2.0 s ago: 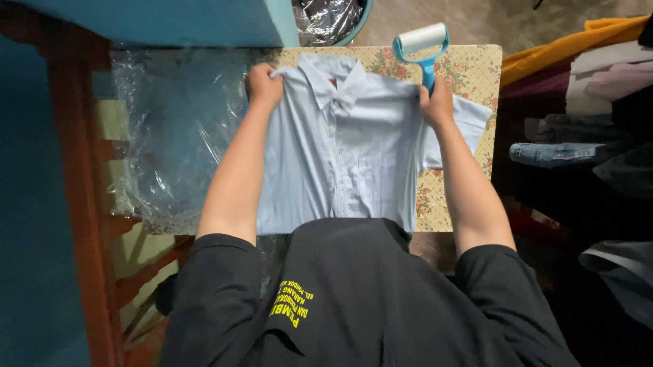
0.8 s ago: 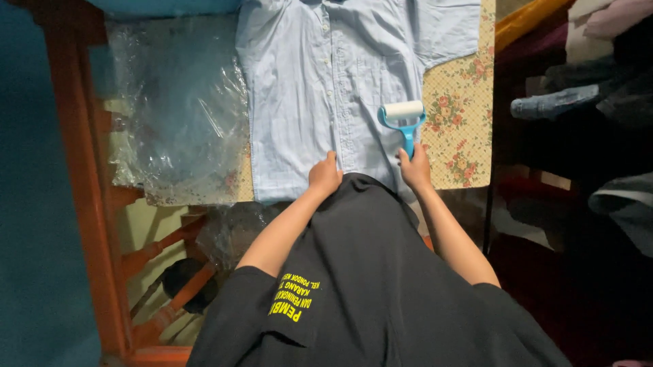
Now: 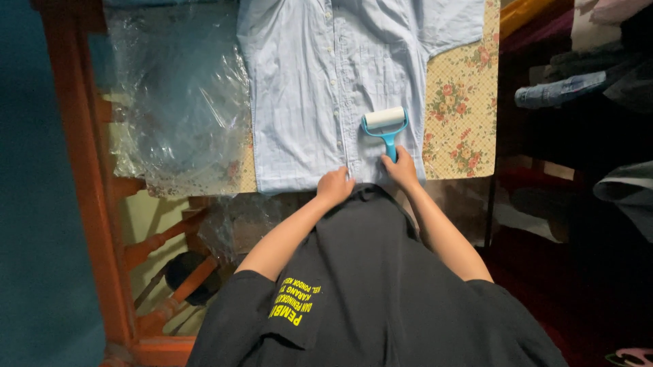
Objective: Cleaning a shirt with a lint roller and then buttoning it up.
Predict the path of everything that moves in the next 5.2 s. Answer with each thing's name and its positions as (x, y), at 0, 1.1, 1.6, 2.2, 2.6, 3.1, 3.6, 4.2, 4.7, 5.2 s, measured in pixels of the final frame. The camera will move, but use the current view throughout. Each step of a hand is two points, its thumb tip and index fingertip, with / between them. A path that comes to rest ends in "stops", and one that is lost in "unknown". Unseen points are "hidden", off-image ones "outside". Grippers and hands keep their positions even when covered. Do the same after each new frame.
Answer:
light blue short-sleeved shirt: (337, 82) (343, 82) (336, 82) (331, 80) (331, 80) (331, 80) (335, 83) (362, 85) (366, 78) (366, 78)
lint roller with blue handle: (386, 131) (385, 139) (381, 40) (362, 58) (379, 92) (402, 43) (414, 52) (466, 52) (343, 95) (315, 118)
left hand: (353, 181)/(347, 173) (343, 173)/(342, 175) (341, 172)/(331, 166) (334, 171)/(343, 129) (334, 170)/(342, 128) (335, 170)/(340, 127) (292, 161)/(272, 139) (316, 165)/(296, 137) (317, 173)/(293, 147) (316, 179)/(295, 148)
right hand: (380, 157)/(389, 157) (382, 166)/(392, 163) (370, 70)/(381, 67) (363, 89)/(371, 79) (378, 126)/(388, 119) (395, 70)/(406, 66) (407, 75)/(414, 74) (454, 80)/(460, 86) (343, 118)/(355, 118) (316, 142)/(326, 137)

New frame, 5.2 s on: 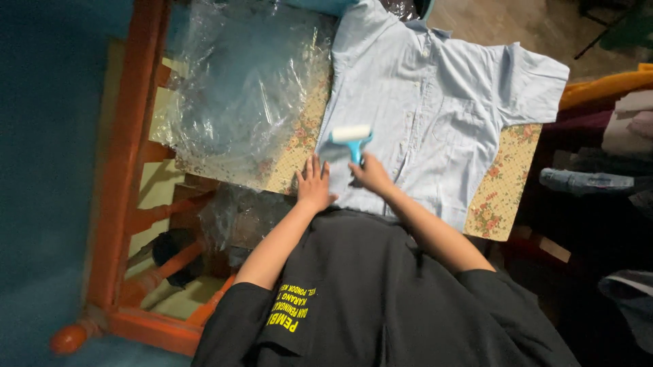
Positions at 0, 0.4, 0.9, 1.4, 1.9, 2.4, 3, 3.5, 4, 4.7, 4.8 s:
light blue short-sleeved shirt: (413, 124) (413, 124) (413, 124) (413, 124) (413, 124) (410, 120) (404, 112) (406, 113) (400, 120) (393, 119) (391, 121)
lint roller with blue handle: (353, 142) (365, 69) (359, 138) (380, 122) (403, 80) (431, 137) (437, 85) (443, 119) (466, 160) (451, 182) (445, 180)
left hand: (338, 198)/(326, 164) (334, 198)/(326, 163) (335, 198)/(328, 164) (335, 197)/(326, 163) (338, 192)/(326, 161) (352, 158)/(345, 130) (364, 109)/(356, 82) (343, 159)/(333, 136) (380, 195)/(386, 163) (364, 210)/(381, 200) (367, 213)/(377, 205)
right hand: (348, 164)/(358, 162) (351, 92)/(362, 89) (360, 163)/(371, 163) (379, 150)/(388, 152) (395, 103)/(403, 106) (427, 164)/(443, 151) (432, 112)/(449, 101) (435, 147)/(445, 136) (455, 182)/(465, 177) (442, 210)/(450, 212) (431, 206)/(438, 206)

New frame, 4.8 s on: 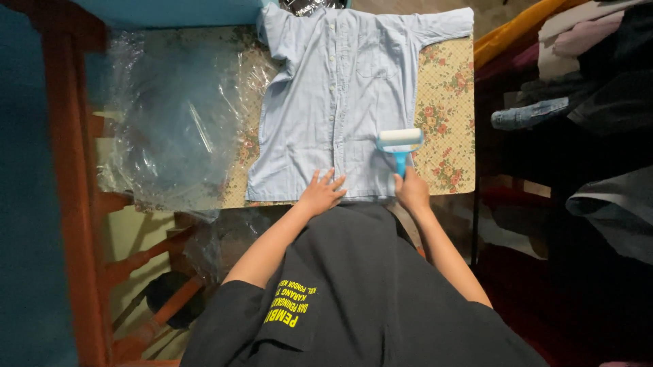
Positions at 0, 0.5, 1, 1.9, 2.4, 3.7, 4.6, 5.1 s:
lint roller with blue handle: (400, 148) (368, 85) (354, 114) (380, 102) (380, 165) (375, 92) (382, 72) (404, 106)
left hand: (338, 201)/(346, 191) (341, 199)/(347, 187) (334, 194)/(339, 177) (337, 186)/(336, 143) (336, 187)/(340, 150) (341, 189)/(334, 151) (332, 190)/(325, 162) (298, 185)/(285, 165)
right hand: (394, 176)/(402, 175) (362, 106)/(369, 103) (352, 134)/(361, 134) (378, 125)/(384, 127) (383, 191)/(390, 186) (362, 116)/(371, 115) (375, 93)/(379, 97) (401, 132)/(406, 132)

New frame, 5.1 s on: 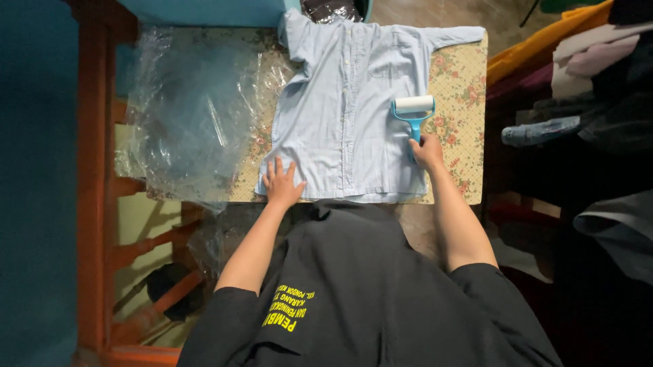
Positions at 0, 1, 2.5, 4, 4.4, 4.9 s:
lint roller with blue handle: (414, 115) (336, 134) (304, 140) (326, 153) (316, 112) (311, 113)
left hand: (305, 184)/(294, 164) (295, 188)/(286, 165) (275, 185)/(262, 141) (301, 185)/(297, 153) (304, 189)/(301, 162) (302, 182)/(303, 160)
right hand: (410, 140)/(414, 141) (337, 159)/(343, 158) (294, 156)/(303, 154) (325, 171)/(332, 171) (313, 126)/(321, 125) (314, 134)/(321, 133)

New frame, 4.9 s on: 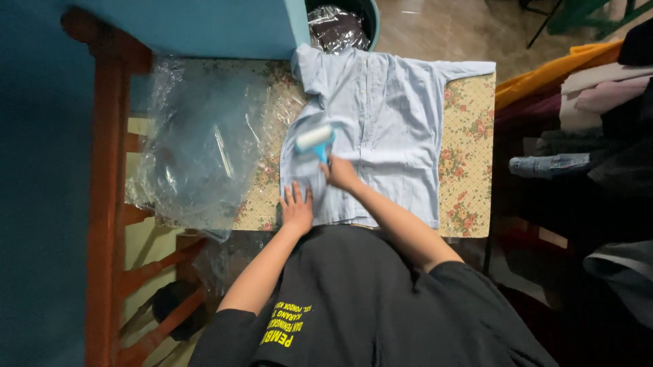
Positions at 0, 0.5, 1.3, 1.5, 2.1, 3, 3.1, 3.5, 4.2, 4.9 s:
light blue short-sleeved shirt: (365, 139) (365, 139) (362, 143) (362, 146) (360, 158) (358, 156) stops
lint roller with blue handle: (317, 145) (323, 131) (426, 138) (426, 149) (423, 203) (435, 153) stops
left hand: (308, 210)/(309, 188) (307, 199)/(308, 186) (297, 173)/(292, 170) (292, 184)/(289, 183) (286, 224)/(277, 216) (347, 120)/(348, 108) (349, 115)/(351, 103) (350, 108)/(352, 108) (356, 108)/(358, 102) (353, 109)/(353, 111)
right hand: (320, 165)/(327, 163) (323, 150)/(331, 151) (417, 160)/(426, 155) (417, 169)/(422, 167) (418, 229)/(427, 224) (370, 113)/(363, 101) (367, 107)/(361, 97) (362, 98)/(357, 95) (359, 103)/(364, 96) (370, 104)/(377, 101)

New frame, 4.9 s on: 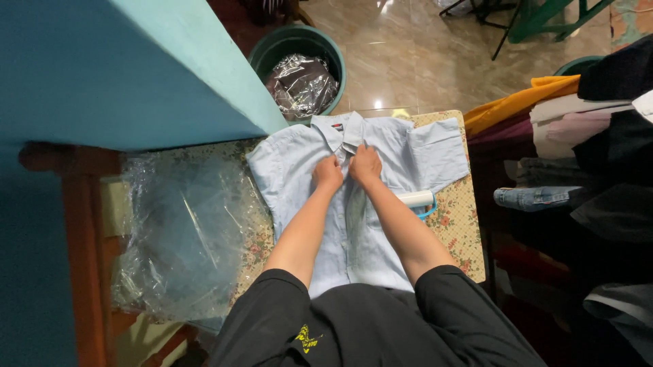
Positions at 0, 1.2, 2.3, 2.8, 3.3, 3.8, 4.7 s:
light blue short-sleeved shirt: (347, 212) (354, 208) (363, 208) (363, 208) (364, 208) (363, 211) (362, 220)
left hand: (338, 166)/(338, 168) (351, 161)/(350, 160) (361, 160)/(360, 160) (359, 164)/(358, 164) (355, 162)/(354, 158) (359, 165)/(354, 162) (359, 168)/(356, 166)
right hand: (354, 158)/(360, 154) (351, 166)/(353, 161) (366, 168)/(362, 164) (359, 171)/(358, 167) (362, 169)/(361, 165) (361, 172)/(361, 169) (365, 177)/(364, 175)

